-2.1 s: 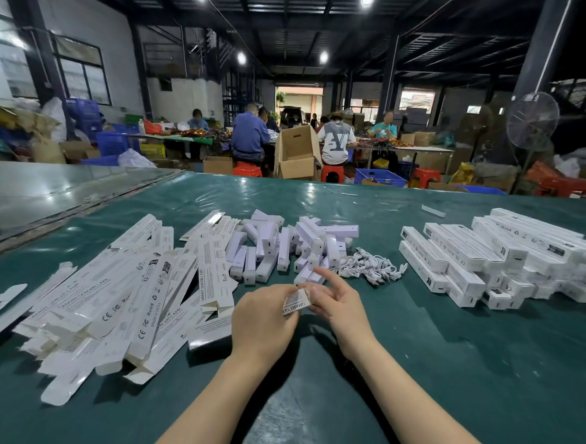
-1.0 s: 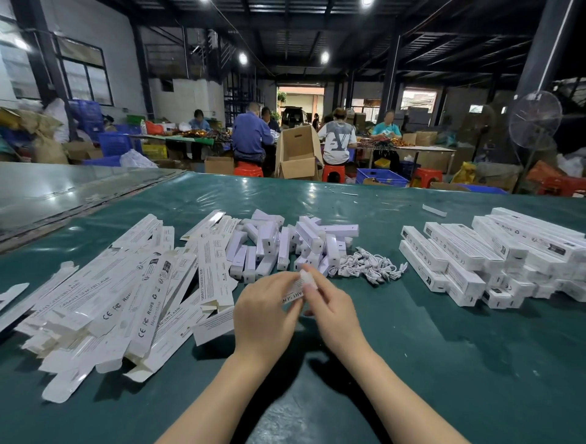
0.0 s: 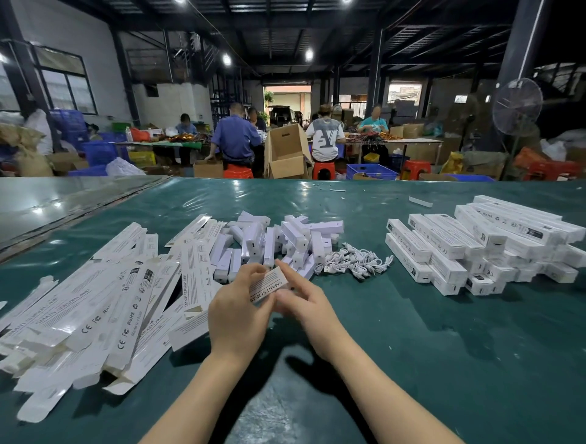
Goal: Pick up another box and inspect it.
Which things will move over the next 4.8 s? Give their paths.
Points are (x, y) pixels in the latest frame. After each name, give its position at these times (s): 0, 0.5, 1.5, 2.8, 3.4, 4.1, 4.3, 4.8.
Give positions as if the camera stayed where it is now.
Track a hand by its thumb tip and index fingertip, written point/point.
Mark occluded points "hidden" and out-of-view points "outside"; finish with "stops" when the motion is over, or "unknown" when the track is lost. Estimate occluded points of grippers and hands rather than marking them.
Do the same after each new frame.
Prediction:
white sensor lamp box: (229, 308) (238, 311) (441, 221) stops
white sensor lamp box: (197, 276) (197, 276) (197, 276) (349, 262) (343, 272) (357, 277) stops
left hand: (277, 300)/(264, 276) (289, 300)/(279, 269) (287, 295)/(288, 280) (301, 314)/(311, 299) (286, 296)/(291, 297) (295, 296)/(294, 296) (294, 295)/(292, 300) (289, 288)/(285, 278)
right hand: (273, 293)/(272, 258) (292, 286)/(282, 259) (403, 270)/(410, 252) (316, 272)/(321, 285) (324, 280)/(313, 272) (329, 285)/(324, 268) (323, 288)/(323, 269) (320, 290)/(321, 268)

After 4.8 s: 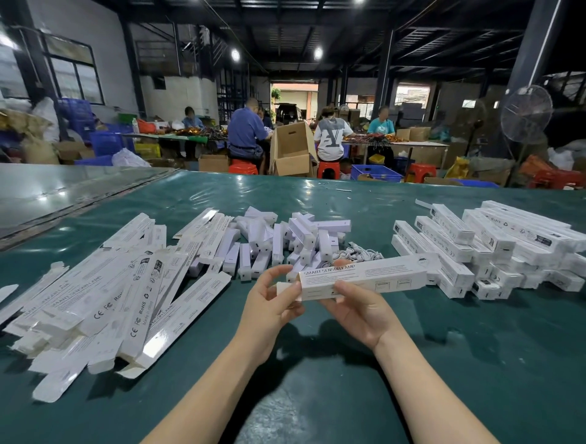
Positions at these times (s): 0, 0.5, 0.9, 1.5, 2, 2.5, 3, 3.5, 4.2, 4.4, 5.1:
white sensor lamp box: (366, 276) (365, 276) (362, 275) (368, 275) (366, 276) (362, 279) (380, 281) (386, 274) (349, 268) (341, 277) (346, 284)
white bar-shaped lamp: hidden hidden hidden hidden hidden hidden (296, 270) (296, 270) (298, 275) (297, 277) (261, 265)
left hand: (299, 283)/(295, 273) (300, 278)/(303, 282) (293, 275)/(300, 277) (295, 277)/(285, 278) (296, 278)/(297, 276) (288, 272)/(289, 271) (330, 276)/(329, 252) (377, 308)/(355, 259) (300, 287)/(290, 274) (301, 281)/(288, 274) (231, 259)/(231, 256)
right hand: (329, 286)/(332, 265) (331, 288)/(332, 263) (329, 287)/(331, 262) (322, 285)/(315, 264) (334, 268)/(318, 266) (338, 270)/(317, 264) (367, 273)/(350, 255) (365, 255)/(355, 259) (330, 269)/(348, 254) (323, 276)/(338, 264) (323, 279)/(348, 292)

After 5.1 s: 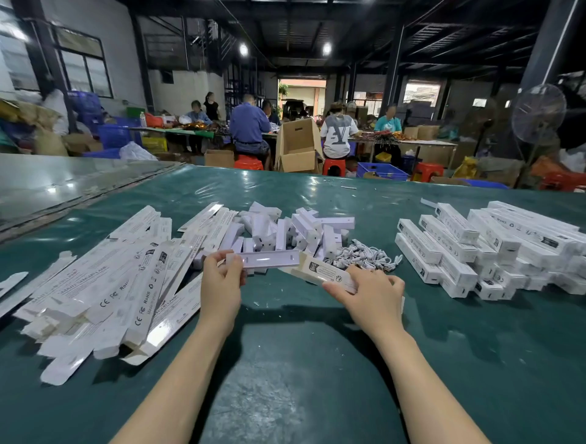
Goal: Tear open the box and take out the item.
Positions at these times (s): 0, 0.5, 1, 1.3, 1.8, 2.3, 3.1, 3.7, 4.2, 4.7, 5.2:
white sensor lamp box: (346, 281) (344, 288) (334, 280) (315, 244) (244, 296) (261, 304) (272, 301) (273, 308) (271, 307) stops
coiled white cable: hidden hidden hidden hidden (346, 262) (345, 269) (351, 274) (329, 293) (327, 296) (326, 292) (323, 296)
left hand: (234, 253)/(233, 251) (242, 257)/(250, 254) (308, 275)/(296, 250) (308, 290)/(310, 266) (243, 287)/(258, 274) (275, 300)/(283, 274) (291, 301)/(290, 281) (290, 310)/(292, 288) (288, 311)/(292, 290) stops
right hand: (324, 276)/(349, 290) (318, 284)/(341, 293) (310, 276)/(327, 282) (326, 235)/(302, 241) (350, 280)/(344, 254) (346, 274)/(343, 271) (355, 267)/(357, 269) (319, 299)/(327, 296) (329, 310)/(320, 291) (328, 299)/(323, 286) (320, 305)/(324, 298)

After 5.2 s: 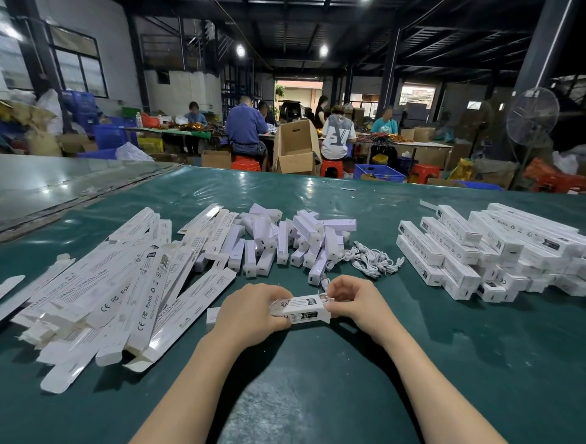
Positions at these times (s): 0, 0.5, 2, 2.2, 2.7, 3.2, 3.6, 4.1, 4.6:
white sensor lamp box: (272, 311) (273, 313) (266, 306) (269, 307) (277, 305) (273, 294) (274, 300) (271, 303) (268, 299)
left hand: (290, 316)/(296, 294) (291, 318)/(297, 297) (283, 308)/(289, 285) (286, 309)/(292, 285) (295, 309)/(297, 285) (291, 295)/(290, 270) (292, 297)/(294, 273) (292, 303)/(296, 279) (292, 298)/(294, 274)
right hand: (325, 308)/(329, 301) (329, 318)/(327, 302) (328, 319)/(315, 300) (332, 320)/(316, 303) (323, 295)/(330, 291) (331, 293)/(320, 286) (332, 293)/(324, 284) (326, 297)/(318, 296) (317, 281)/(314, 280)

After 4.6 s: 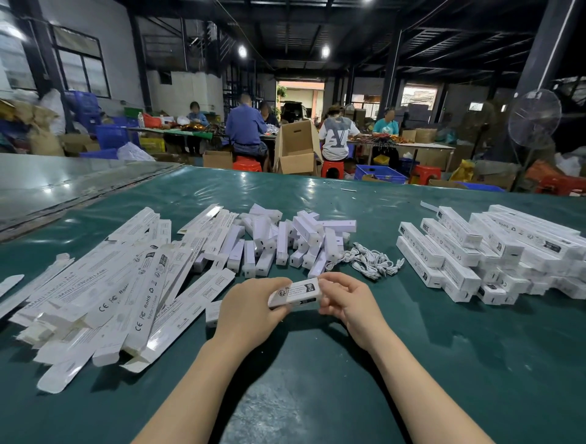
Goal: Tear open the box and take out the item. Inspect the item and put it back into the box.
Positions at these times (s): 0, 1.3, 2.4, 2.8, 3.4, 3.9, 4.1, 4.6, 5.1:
white sensor lamp box: (266, 300) (281, 288) (491, 230) stops
white sensor lamp box: (184, 313) (184, 313) (184, 313) (185, 324) (339, 284) (341, 271) (352, 271) (368, 279) (369, 282)
left hand: (290, 299)/(292, 275) (291, 306)/(294, 283) (283, 295)/(291, 289) (224, 299)/(218, 279) (322, 317)/(318, 285) (324, 297)/(324, 291) (323, 302)/(328, 280) (299, 289)/(299, 281) (296, 280)/(291, 274)
right hand: (316, 282)/(313, 281) (310, 300)/(309, 276) (407, 277)/(420, 258) (329, 302)/(319, 299) (338, 265)/(332, 271) (306, 289)/(302, 291) (322, 280)/(312, 275) (323, 284)/(321, 267) (316, 301)/(312, 270)

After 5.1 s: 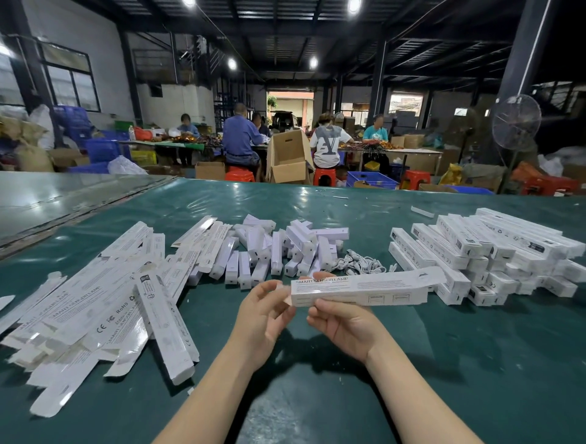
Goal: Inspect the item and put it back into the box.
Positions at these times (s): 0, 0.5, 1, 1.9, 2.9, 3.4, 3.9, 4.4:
left hand: (292, 289)/(287, 284) (295, 287)/(300, 286) (288, 281)/(296, 282) (301, 278)/(304, 271) (285, 275)/(297, 279) (295, 283)/(292, 283) (289, 284)/(287, 285) (288, 284)/(292, 283)
right hand: (312, 309)/(308, 279) (319, 306)/(320, 276) (316, 306)/(312, 275) (324, 295)/(325, 268) (321, 298)/(315, 270) (319, 306)/(314, 273) (311, 310)/(305, 278) (310, 307)/(305, 276)

